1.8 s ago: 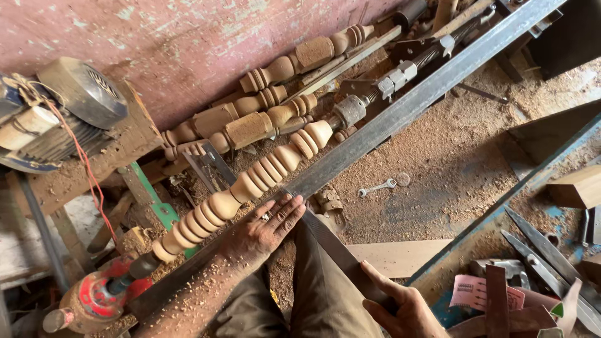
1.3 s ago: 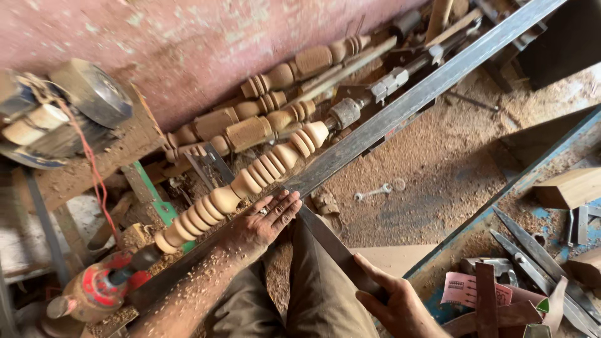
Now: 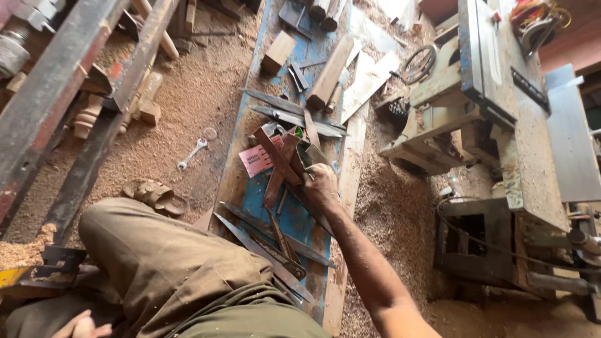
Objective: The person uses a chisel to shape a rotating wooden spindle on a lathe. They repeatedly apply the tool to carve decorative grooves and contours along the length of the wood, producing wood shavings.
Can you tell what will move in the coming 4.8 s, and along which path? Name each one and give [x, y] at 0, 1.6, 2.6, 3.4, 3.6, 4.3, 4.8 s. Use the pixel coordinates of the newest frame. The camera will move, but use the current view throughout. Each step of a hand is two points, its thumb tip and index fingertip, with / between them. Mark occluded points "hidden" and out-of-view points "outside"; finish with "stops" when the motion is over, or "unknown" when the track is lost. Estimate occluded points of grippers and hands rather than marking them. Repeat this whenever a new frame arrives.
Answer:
brown sandpaper strip with green backing: hidden [335, 176] [137, 278] outside outside outside outside
left hand: [79, 294]/[92, 298] [89, 286]/[98, 282] [50, 306]/[86, 297] outside outside outside outside
right hand: [306, 172]/[310, 167] [338, 170]/[336, 167] [201, 245]/[204, 249] outside outside outside outside

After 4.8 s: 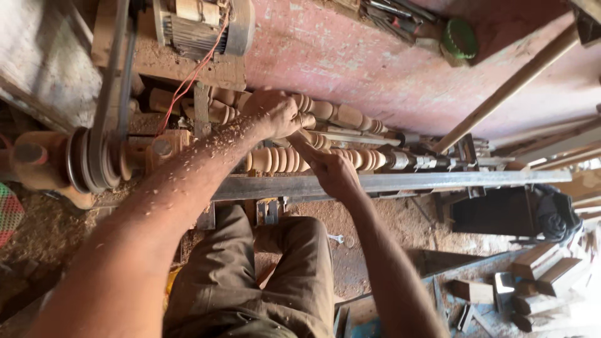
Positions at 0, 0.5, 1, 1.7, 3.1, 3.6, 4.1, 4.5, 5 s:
brown sandpaper strip with green backing: [300, 142] [294, 151] [307, 152] [321, 152] [310, 148] [331, 146] [320, 153] [322, 151] [322, 156]
left hand: [305, 124]/[279, 125] [296, 141]/[283, 138] [310, 144]/[303, 140] [332, 149]/[319, 144] [297, 139]/[296, 141] [316, 131]/[312, 134] [305, 141]/[311, 147] [308, 148]/[297, 137] [310, 157]/[303, 135]
right hand: [314, 163]/[302, 148] [293, 173]/[295, 146] [310, 173]/[311, 146] [328, 176]/[328, 156] [316, 170]/[313, 146] [341, 169]/[341, 148] [330, 174]/[326, 164] [337, 172]/[325, 153] [336, 180]/[320, 159]

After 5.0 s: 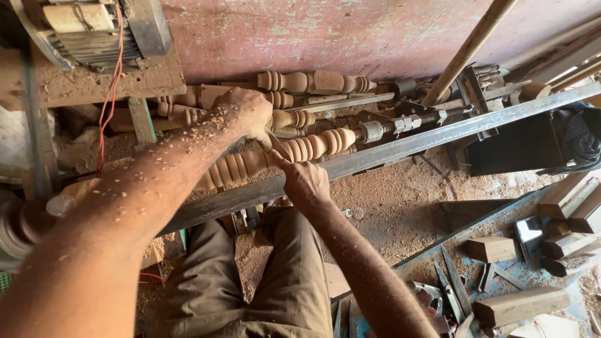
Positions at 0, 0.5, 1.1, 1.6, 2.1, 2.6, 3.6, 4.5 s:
brown sandpaper strip with green backing: [277, 146] [297, 128] [299, 133] [282, 143] [309, 138] [314, 139] [304, 139] [316, 136]
left hand: [263, 151]/[250, 127] [281, 127]/[266, 120] [282, 133]/[275, 127] [269, 131]/[268, 136] [314, 120]/[289, 119] [318, 123]/[306, 123] [322, 121]/[302, 123] [322, 126]/[300, 129]
right hand: [299, 170]/[276, 150] [303, 149]/[293, 135] [322, 156]/[292, 130] [299, 172]/[292, 145] [317, 160]/[317, 137] [315, 161]/[310, 137] [321, 161]/[305, 138] [324, 154]/[313, 139]

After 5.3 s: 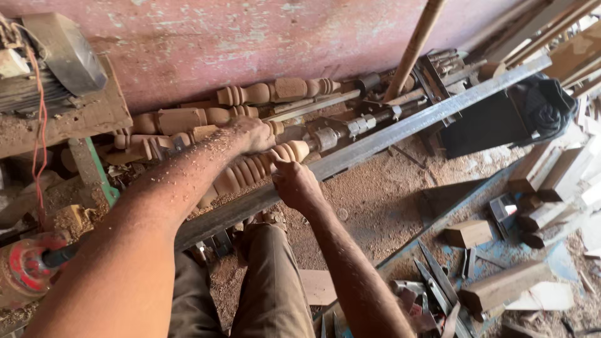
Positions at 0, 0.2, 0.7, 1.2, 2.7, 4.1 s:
brown sandpaper strip with green backing: [273, 153] [268, 147] [267, 148] [279, 131] [290, 144] [295, 121]
left hand: [274, 138]/[259, 138] [277, 132]/[265, 125] [256, 146]/[247, 140] [273, 125]/[260, 132] [276, 122]/[280, 132] [283, 113]/[288, 121]
right hand: [277, 177]/[274, 169] [290, 164]/[283, 161] [286, 177]/[275, 158] [302, 162]/[288, 135] [306, 148]/[295, 137] [310, 130]/[301, 132]

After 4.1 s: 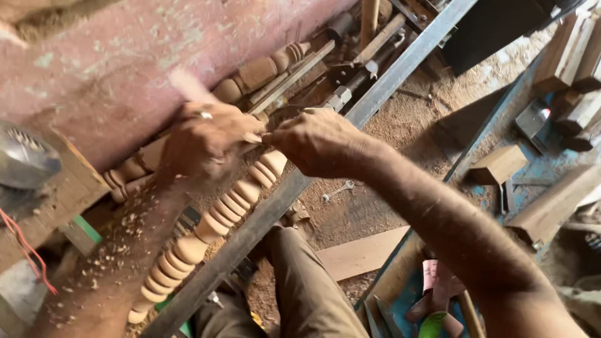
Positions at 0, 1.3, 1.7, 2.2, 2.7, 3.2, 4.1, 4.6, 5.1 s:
brown sandpaper strip with green backing: [258, 137] [267, 151] [241, 180] [229, 194] [217, 207] [220, 214] [212, 218] [203, 212] [218, 194]
left hand: [242, 135]/[251, 139] [257, 138]/[259, 143] [238, 143]/[214, 163] [235, 164]/[223, 179] [226, 177]/[208, 188] [210, 187]/[203, 185] [209, 197]/[194, 196] [196, 215]/[164, 214] [214, 207]/[193, 201]
right hand: [277, 142]/[270, 145] [296, 164]/[282, 156] [266, 193]/[253, 182] [253, 219]/[225, 196] [259, 229]/[222, 207] [233, 239]/[214, 229] [229, 246]/[211, 224] [230, 223]/[203, 213] [256, 212]/[233, 192]

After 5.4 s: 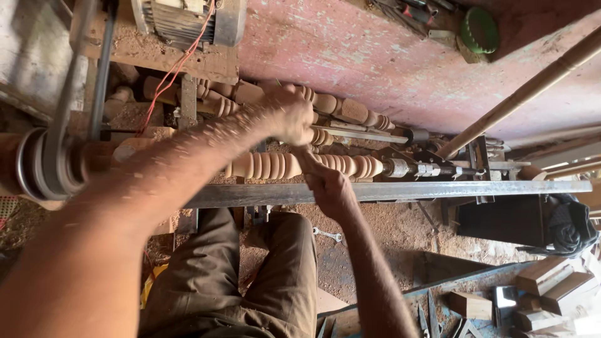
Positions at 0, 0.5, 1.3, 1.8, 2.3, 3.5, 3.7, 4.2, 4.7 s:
brown sandpaper strip with green backing: [303, 156] [279, 153] [275, 142] [278, 133] [273, 144] [247, 145] [257, 145] [266, 145] [279, 142]
left hand: [308, 136]/[297, 119] [284, 138]/[273, 138] [266, 141]/[268, 135] [261, 124]/[260, 129] [254, 133]/[259, 135] [247, 159]/[245, 125] [257, 158]/[248, 134] [258, 141]/[254, 137] [261, 123]/[257, 129]
right hand: [310, 174]/[305, 156] [281, 180]/[280, 150] [272, 177]/[267, 143] [286, 166]/[292, 136] [270, 162]/[269, 140] [250, 176]/[251, 151] [261, 175]/[260, 149] [271, 183]/[269, 155] [285, 164]/[290, 137]

